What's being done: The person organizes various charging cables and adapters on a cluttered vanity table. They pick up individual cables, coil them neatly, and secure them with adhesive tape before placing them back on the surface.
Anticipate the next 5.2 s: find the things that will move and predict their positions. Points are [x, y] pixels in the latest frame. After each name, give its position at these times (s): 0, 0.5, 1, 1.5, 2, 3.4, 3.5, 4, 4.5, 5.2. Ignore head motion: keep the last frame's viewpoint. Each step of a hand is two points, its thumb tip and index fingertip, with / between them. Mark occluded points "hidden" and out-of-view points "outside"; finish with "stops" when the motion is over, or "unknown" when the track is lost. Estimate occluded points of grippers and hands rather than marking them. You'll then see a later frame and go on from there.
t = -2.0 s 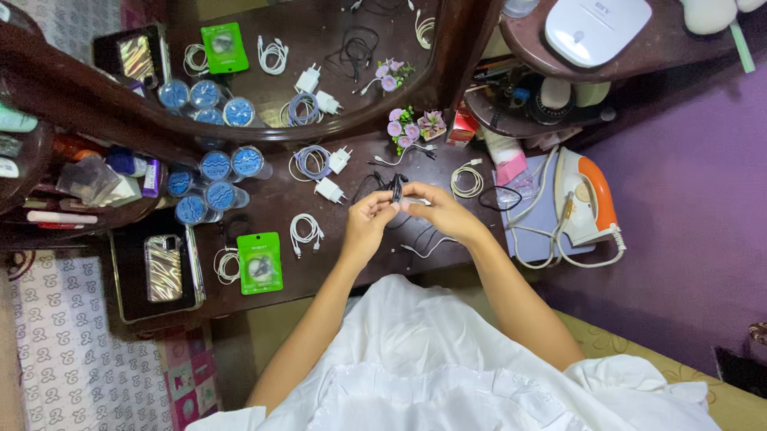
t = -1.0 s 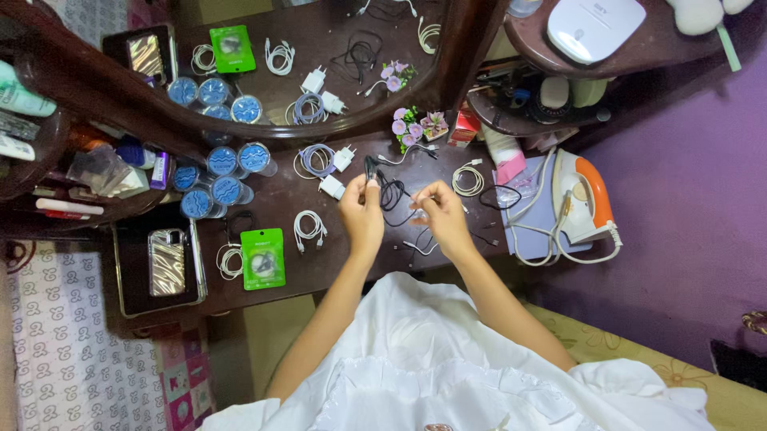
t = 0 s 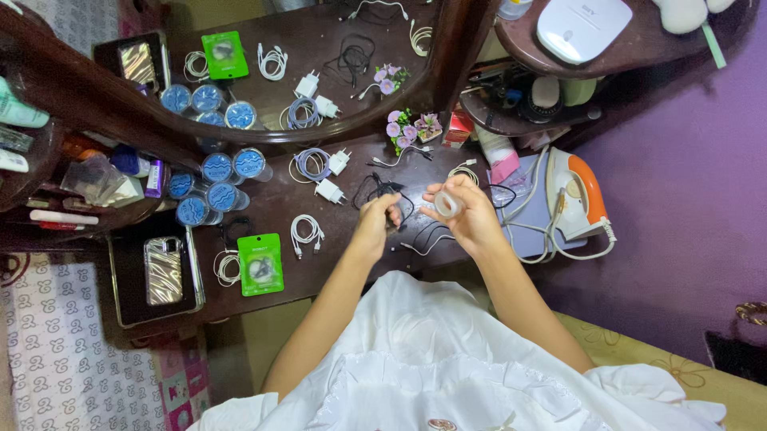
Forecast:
coiled black cable: [392, 215] [425, 199] [482, 178] [552, 100] [554, 99] [407, 189] [415, 186] [416, 167] stops
roll of clear adhesive tape: [447, 204] [441, 199] [495, 177] [558, 103] [555, 103] [567, 96] stops
left hand: [398, 195]/[395, 205] [447, 212]/[432, 207] [503, 185]/[490, 184] [574, 105]/[566, 106] [574, 104]/[570, 106] [360, 195]/[369, 198] [351, 209]/[360, 212] [347, 232]/[350, 236] [373, 203]/[367, 189] [385, 226]/[371, 203]
right hand: [450, 185]/[451, 186] [445, 186]/[446, 184] [514, 140]/[517, 137] [591, 53]/[591, 56] [585, 49]/[585, 57] [421, 193]/[418, 197] [428, 193]/[424, 196] [396, 195]/[408, 195] [389, 201]/[401, 199] [385, 205]/[388, 207]

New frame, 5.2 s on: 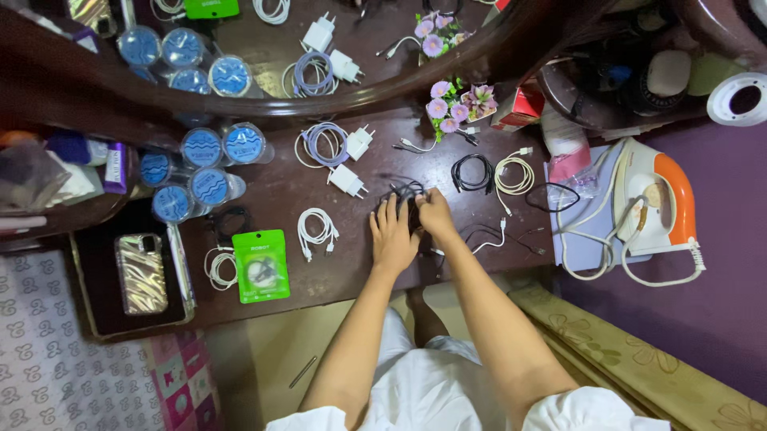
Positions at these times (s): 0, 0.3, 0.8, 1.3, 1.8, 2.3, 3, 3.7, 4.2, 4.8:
thin black charging cable: [409, 198] [428, 189] [442, 223] [436, 230] [436, 234] [447, 242] [450, 238] [436, 248] [428, 257] [420, 245]
left hand: [419, 234]/[405, 202] [397, 209]/[380, 190] [427, 230]/[438, 228] [441, 235]/[438, 235] [432, 238]/[427, 220] [436, 250]/[429, 229] [453, 249]/[457, 244] [417, 232]/[436, 257] [411, 227]/[418, 258] [385, 228]/[440, 233]
right hand: [418, 196]/[421, 198] [443, 188]/[444, 192] [467, 220]/[458, 227] [456, 239]/[445, 237] [464, 246]/[461, 235] [450, 272]/[439, 240] [475, 237]/[452, 231] [477, 234]/[461, 248] [492, 239]/[470, 229] [446, 255]/[437, 254]

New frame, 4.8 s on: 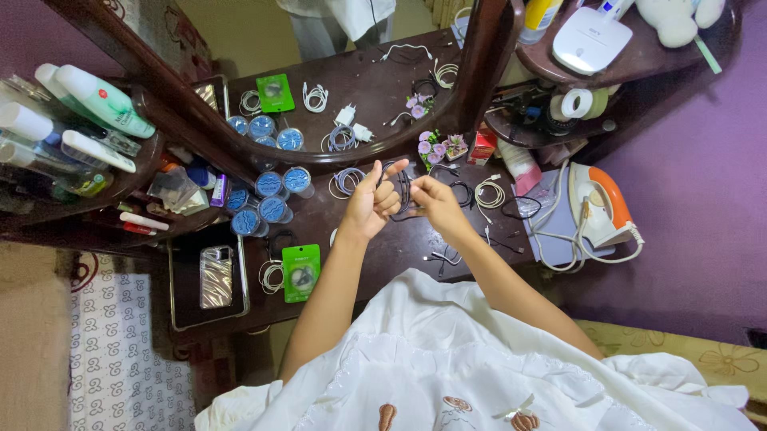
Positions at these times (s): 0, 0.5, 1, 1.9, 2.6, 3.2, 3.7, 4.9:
thin black charging cable: [399, 192] [394, 192] [399, 204] [400, 192] [396, 198] [384, 180] [396, 184] [410, 196]
left hand: [374, 163]/[405, 165] [375, 168]/[387, 180] [386, 165]/[399, 197] [383, 166]/[383, 185] [387, 179]/[393, 199] [363, 166]/[369, 183] [374, 167]/[378, 186] [394, 181]/[391, 199]
right hand: [414, 189]/[409, 192] [405, 188]/[400, 198] [414, 199]/[417, 200] [416, 187]/[412, 194] [405, 175]/[399, 164] [426, 195]/[410, 196] [432, 185]/[422, 189] [430, 170]/[419, 174]

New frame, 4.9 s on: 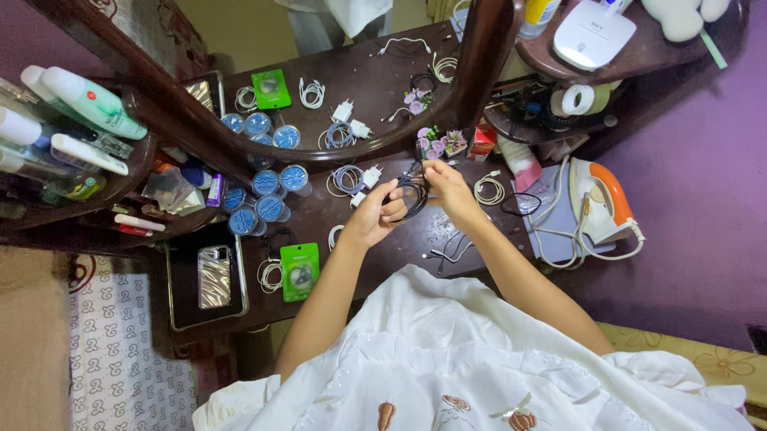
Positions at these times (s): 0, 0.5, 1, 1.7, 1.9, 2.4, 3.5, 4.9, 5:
thin black charging cable: [410, 195] [414, 210] [412, 202] [408, 183] [413, 185] [433, 181] [501, 156] [487, 138] [483, 138]
roll of clear adhesive tape: [578, 99] [578, 99] [578, 99] [578, 99] [578, 99] [578, 99] [577, 96] [515, 154] [513, 152]
left hand: [394, 180]/[390, 198] [409, 192]/[400, 205] [407, 163]/[404, 186] [383, 172]/[395, 194] [394, 168]/[396, 192] [416, 160]/[420, 182] [482, 131]/[483, 148] stops
right hand: [429, 169]/[418, 172] [417, 191]/[417, 185] [414, 191]/[417, 200] [426, 178]/[412, 192] [443, 170]/[431, 175] [444, 165]/[442, 182] [600, 72]/[610, 65] [504, 125]/[507, 126] [500, 123]/[501, 122]

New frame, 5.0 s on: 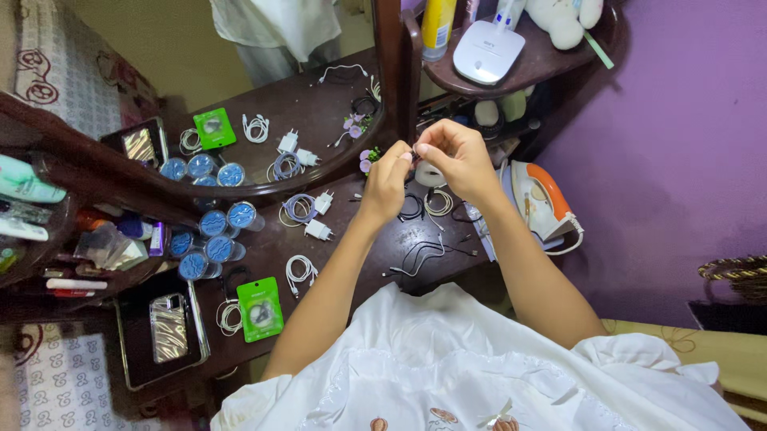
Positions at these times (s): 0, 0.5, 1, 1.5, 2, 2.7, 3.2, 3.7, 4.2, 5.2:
thin black charging cable: [410, 162] [404, 159] [400, 163] [402, 160] [400, 164] [390, 151] [402, 192] [390, 203] [379, 205] [371, 205]
roll of clear adhesive tape: [429, 174] [416, 183] [410, 189] [398, 180] [395, 185] [374, 159] [390, 186] [384, 187] [386, 193] [385, 217]
left hand: [406, 154]/[409, 166] [401, 162]/[401, 167] [397, 162]/[391, 158] [385, 154]/[383, 160] [384, 158]/[379, 172] [368, 159]/[371, 171] [383, 177]/[386, 186] [389, 204]/[386, 203] [371, 198]/[375, 202] [377, 213]/[375, 217]
right hand: [420, 147]/[421, 146] [410, 152]/[416, 151] [408, 161]/[407, 161] [413, 171]/[414, 174] [401, 183]/[400, 185] [394, 172]/[391, 168] [398, 201]/[395, 183] [396, 186]/[387, 188] [398, 186]/[386, 181] [413, 213]/[404, 216]

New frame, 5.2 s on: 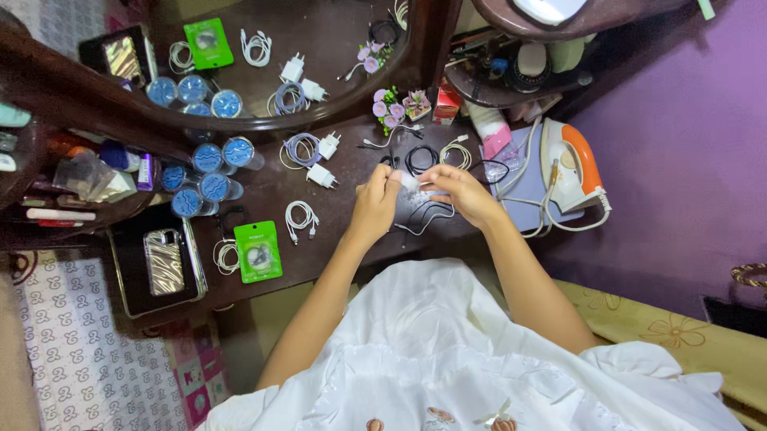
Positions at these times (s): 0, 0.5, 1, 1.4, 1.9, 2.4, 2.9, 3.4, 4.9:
thin black charging cable: [389, 165] [352, 182] [353, 183] [369, 183] [368, 187] [369, 188] [371, 192] [373, 187] [377, 179]
roll of clear adhesive tape: [407, 183] [365, 189] [377, 188] [386, 191] [383, 198] [381, 196] [386, 200] [387, 199] [396, 198]
left hand: [396, 175]/[392, 179] [363, 190]/[354, 184] [369, 187]/[364, 187] [380, 184]/[372, 184] [377, 190]/[369, 185] [379, 190]/[368, 183] [380, 195]/[372, 186] [376, 196]/[375, 188] [378, 186]/[375, 177]
right hand: [435, 177]/[425, 179] [448, 199]/[445, 198] [424, 196]/[423, 193] [398, 181]/[396, 182] [389, 191]/[391, 190] [387, 197]/[391, 194] [403, 187]/[406, 186] [421, 200]/[423, 202] [390, 188]/[388, 188]

